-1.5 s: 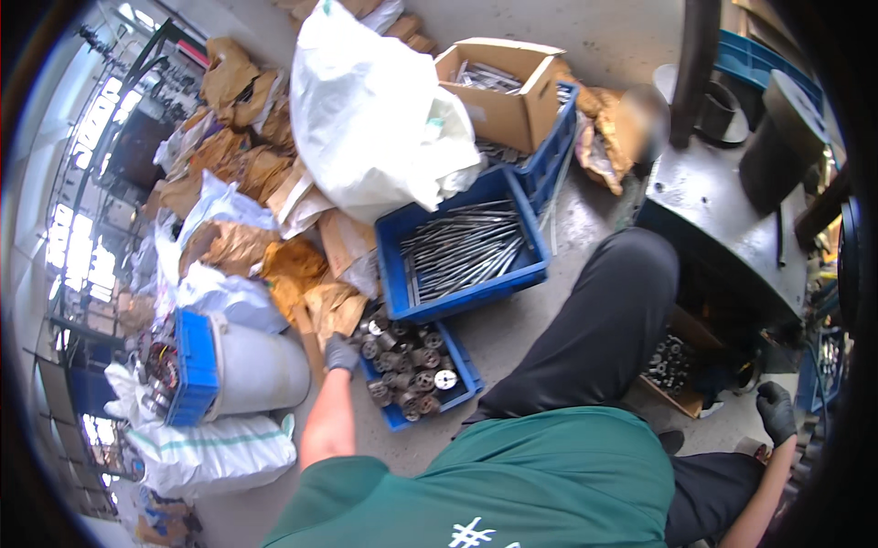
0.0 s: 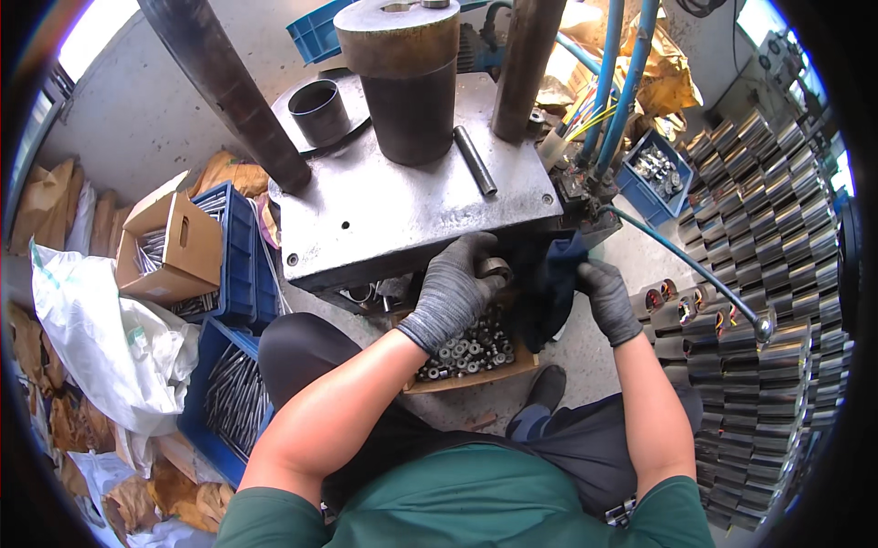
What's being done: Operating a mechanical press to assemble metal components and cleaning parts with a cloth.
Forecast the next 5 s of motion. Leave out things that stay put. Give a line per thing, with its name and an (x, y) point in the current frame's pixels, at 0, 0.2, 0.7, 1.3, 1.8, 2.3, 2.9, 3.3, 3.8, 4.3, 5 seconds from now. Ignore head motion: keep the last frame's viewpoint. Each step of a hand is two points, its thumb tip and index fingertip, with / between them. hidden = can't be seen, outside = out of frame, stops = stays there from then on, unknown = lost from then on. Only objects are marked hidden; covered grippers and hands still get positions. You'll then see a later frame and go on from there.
short metal rotor core with holes: (494, 270) (501, 277) hidden hidden (483, 236) (496, 252) (511, 270) (520, 282) (491, 248) (502, 262) hidden
dark blue cloth: (551, 285) (558, 279) (513, 276) (524, 264) (521, 276) (517, 258) (521, 254) (547, 288) (532, 313) (545, 278) (510, 282)
left hand: (500, 278)/(488, 242) (511, 286)/(496, 243) (524, 292)/(510, 229) (527, 279)/(513, 221) (479, 226)/(486, 208) (509, 280)/(523, 270) (528, 297)/(520, 250) (525, 296)/(511, 255) (498, 260)/(466, 218) (505, 280)/(499, 247) (512, 275)/(508, 254)
right hand: (582, 265)/(566, 262) (589, 259)/(576, 253) (515, 283)/(525, 260) (544, 263)/(529, 237) (540, 259)/(541, 238) (519, 282)/(518, 253) (532, 282)/(532, 242) (559, 264)/(561, 237) (548, 307)/(535, 287) (576, 247)/(563, 244) (517, 284)/(529, 252)

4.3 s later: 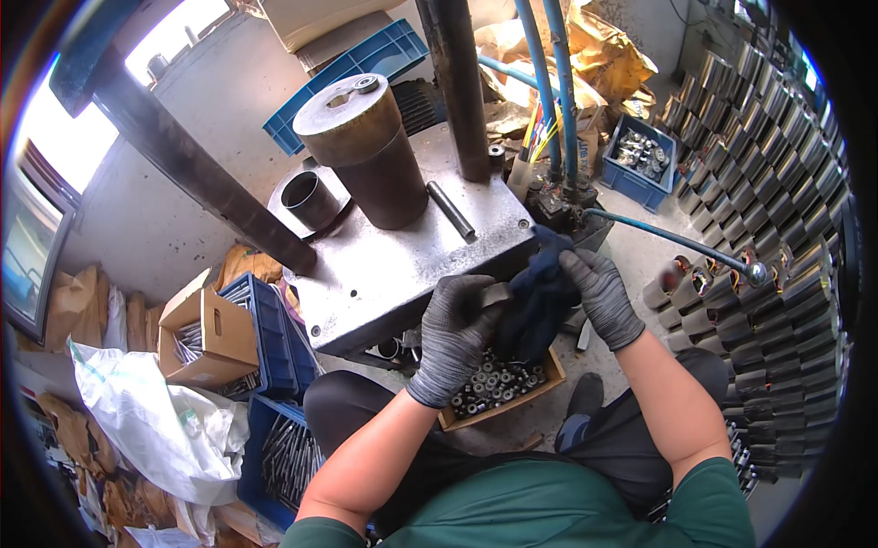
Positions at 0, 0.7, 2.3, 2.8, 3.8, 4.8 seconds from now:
short metal rotor core with holes: (495, 293) hidden hidden (518, 324) (392, 276) (342, 254)
dark blue cloth: (538, 297) (504, 309) (533, 302) (547, 299) (523, 329) (530, 334)
left hand: (499, 309)/(485, 282) (500, 303)/(495, 285) (521, 341)/(546, 322) (530, 338)/(518, 306) (364, 265)/(349, 249) (347, 257)/(317, 235)
right hand: (558, 260)/(548, 261) (508, 310)/(518, 277) (530, 318)/(536, 280) (550, 307)/(558, 261) (535, 338)/(536, 304) (558, 336)/(551, 316)

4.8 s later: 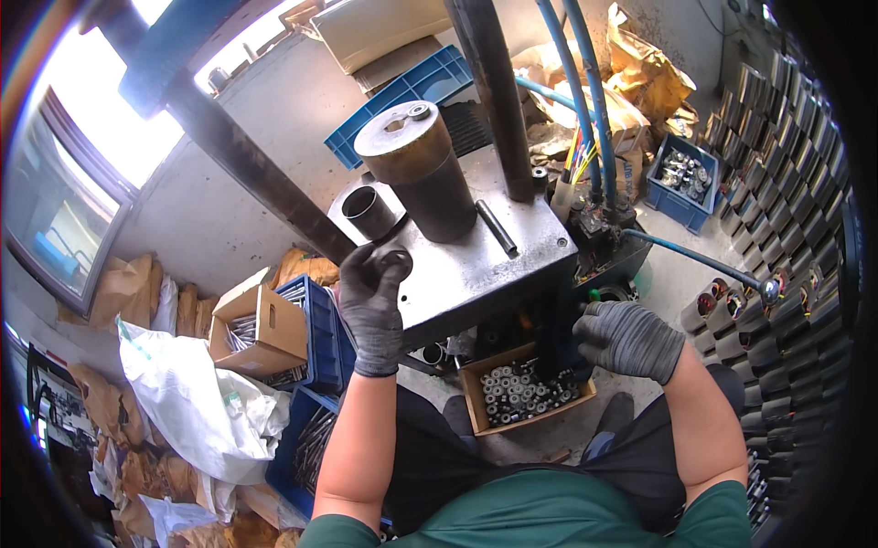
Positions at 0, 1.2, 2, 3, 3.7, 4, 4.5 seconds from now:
short metal rotor core with holes: (395, 262) (443, 279) (444, 277) (388, 125) stops
left hand: (399, 265)/(373, 244) (453, 282)/(434, 255) (445, 284)/(423, 263) (395, 133)/(383, 127) (311, 310)/(309, 308) (313, 447)/(309, 443) (353, 473)/(345, 468)
right hand: (585, 348)/(581, 329) (586, 363)/(586, 340) (576, 367)/(580, 342) (537, 374)/(542, 354) (542, 348)/(537, 333) (541, 359)/(535, 355) (569, 381)/(568, 373)

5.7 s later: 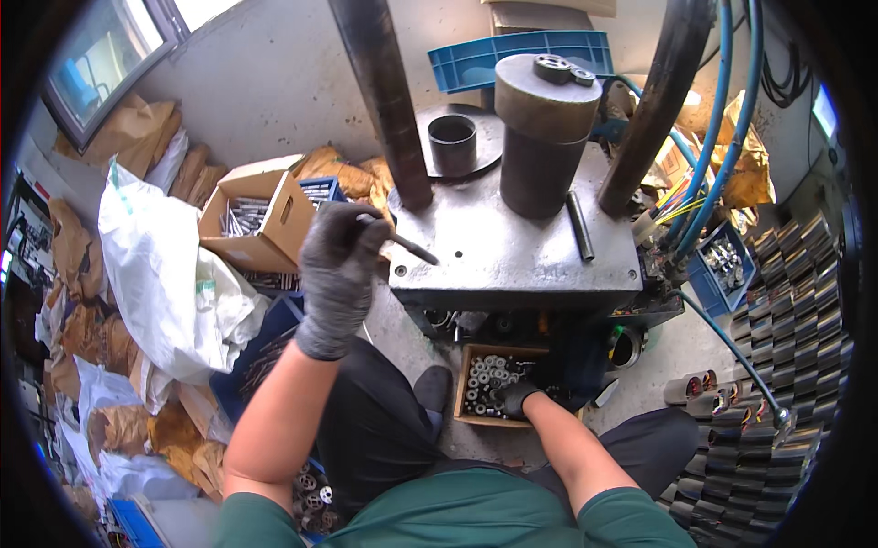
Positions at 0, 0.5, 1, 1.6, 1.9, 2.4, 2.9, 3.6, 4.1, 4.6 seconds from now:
thin steel shaft: (401, 241) (495, 222) (512, 201) (552, 202) (590, 269) (613, 313) (617, 315) (597, 316) (595, 303) (589, 290)
small ring bearing: hidden hidden hidden hidden (612, 308) (646, 278) (631, 303) (596, 313) (594, 293) (590, 282)
narrow dark steel tube: (580, 226) (580, 226) (580, 226) (580, 226) (580, 226) (580, 226) (580, 226) (580, 226) (580, 226) (595, 214)
left hand: (388, 226)/(377, 217) (510, 218)/(496, 197) (516, 238)/(509, 225) (560, 256)/(558, 242) (590, 315)/(582, 298) (586, 353)/(580, 331) (590, 355)/(588, 333) (602, 349)/(606, 326) (611, 321)/(607, 326) (593, 308)/(589, 298)
right hand: (504, 404)/(499, 397) (509, 416)/(509, 407) (512, 413)/(518, 408) (540, 419)/(537, 408) (604, 319)/(605, 300) (650, 291)/(649, 275) (640, 294)/(630, 286) (617, 303)/(607, 294) (737, 321)/(730, 313) (752, 393)/(767, 350)

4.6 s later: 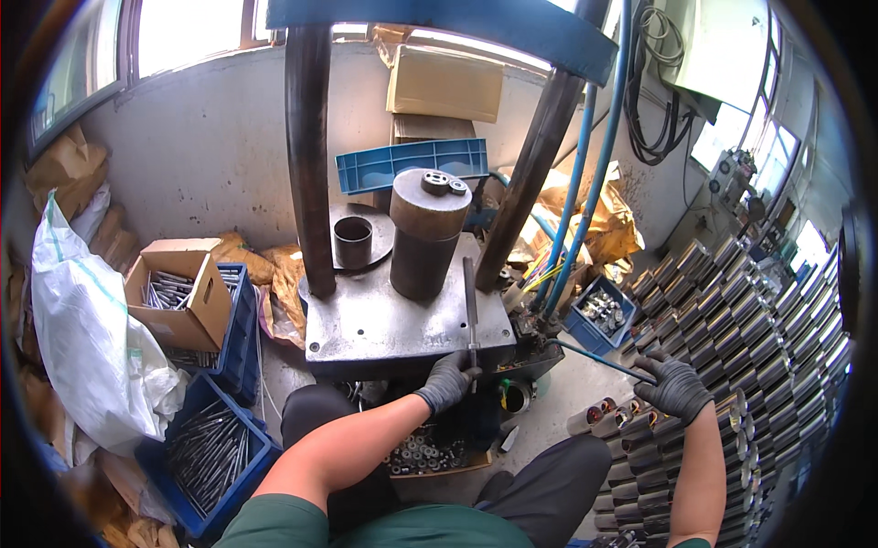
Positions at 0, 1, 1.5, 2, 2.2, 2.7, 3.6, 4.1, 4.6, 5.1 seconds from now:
thin steel shaft: (473, 353) (411, 159) (424, 156) (418, 155) (417, 156) (427, 157) (432, 154) (433, 157) (432, 158) (438, 155)
small ring bearing: (473, 347) hidden hidden (421, 141) (420, 142) (428, 144) (434, 142) (435, 147) stops
narrow dark steel tube: (471, 292) (382, 102) (429, 102) (421, 99) (423, 100) (432, 101) (441, 101) (441, 107) (444, 106) (450, 102)
blue lever with metal knob: (613, 366) (599, 362) (597, 363) (596, 366) (596, 366) (589, 385) (589, 382) (592, 382) (612, 325) (598, 377)
left hand: (479, 367)/(475, 360) (413, 154)/(414, 127) (425, 163)/(426, 142) (431, 157)/(427, 159) (426, 156)/(422, 156) (433, 161)/(429, 158) (440, 159)/(433, 158) (440, 162)/(435, 157) (440, 162)/(432, 150) (447, 161)/(438, 148)
right hand: (638, 392)/(643, 359) (614, 394)/(616, 378) (617, 392)/(618, 377) (610, 402)/(607, 387) (611, 401)/(608, 385) (607, 442)/(607, 438) (606, 442)/(607, 438) (609, 438)/(608, 430) (656, 261)/(661, 244) (625, 421)/(619, 406)

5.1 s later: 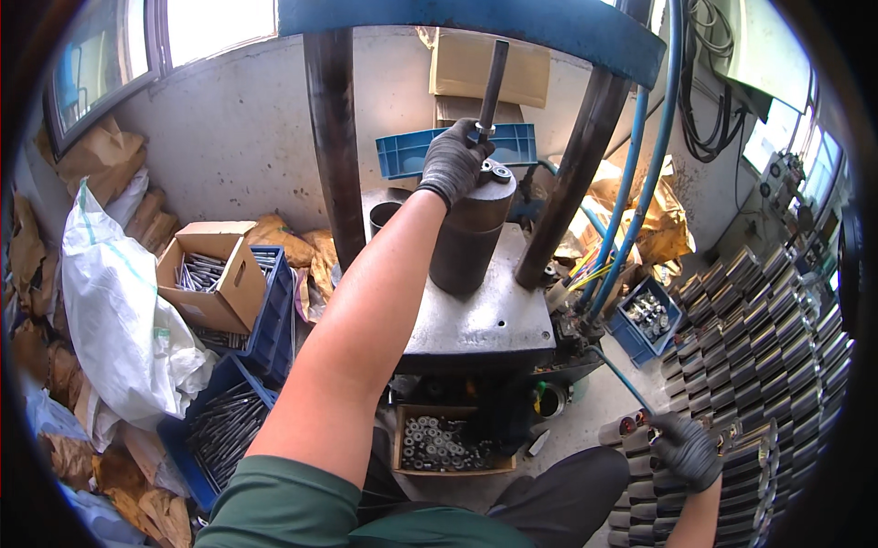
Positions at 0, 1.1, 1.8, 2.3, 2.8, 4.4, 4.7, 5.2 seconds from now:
thin steel shaft: (480, 140) (476, 160) (473, 159) (474, 160) hidden (486, 158) stops
blue lever with metal knob: (634, 390) (632, 393) (632, 391) (632, 393) (662, 333) (654, 373) (648, 370) (642, 371)
left hand: (489, 146)/(480, 132) (483, 135)/(479, 140) (478, 137)/(474, 139) (479, 138)/(477, 141) (478, 137)/(476, 136) (443, 446)/(446, 429) (433, 446)/(431, 435) (455, 448)/(454, 437)
right hand: (655, 443)/(651, 426) (644, 447)/(642, 441) (646, 451)/(642, 443) (644, 455)/(639, 447) (710, 262)/(710, 268) (676, 357)/(690, 328) (666, 356)/(695, 313) (652, 375)/(671, 347)

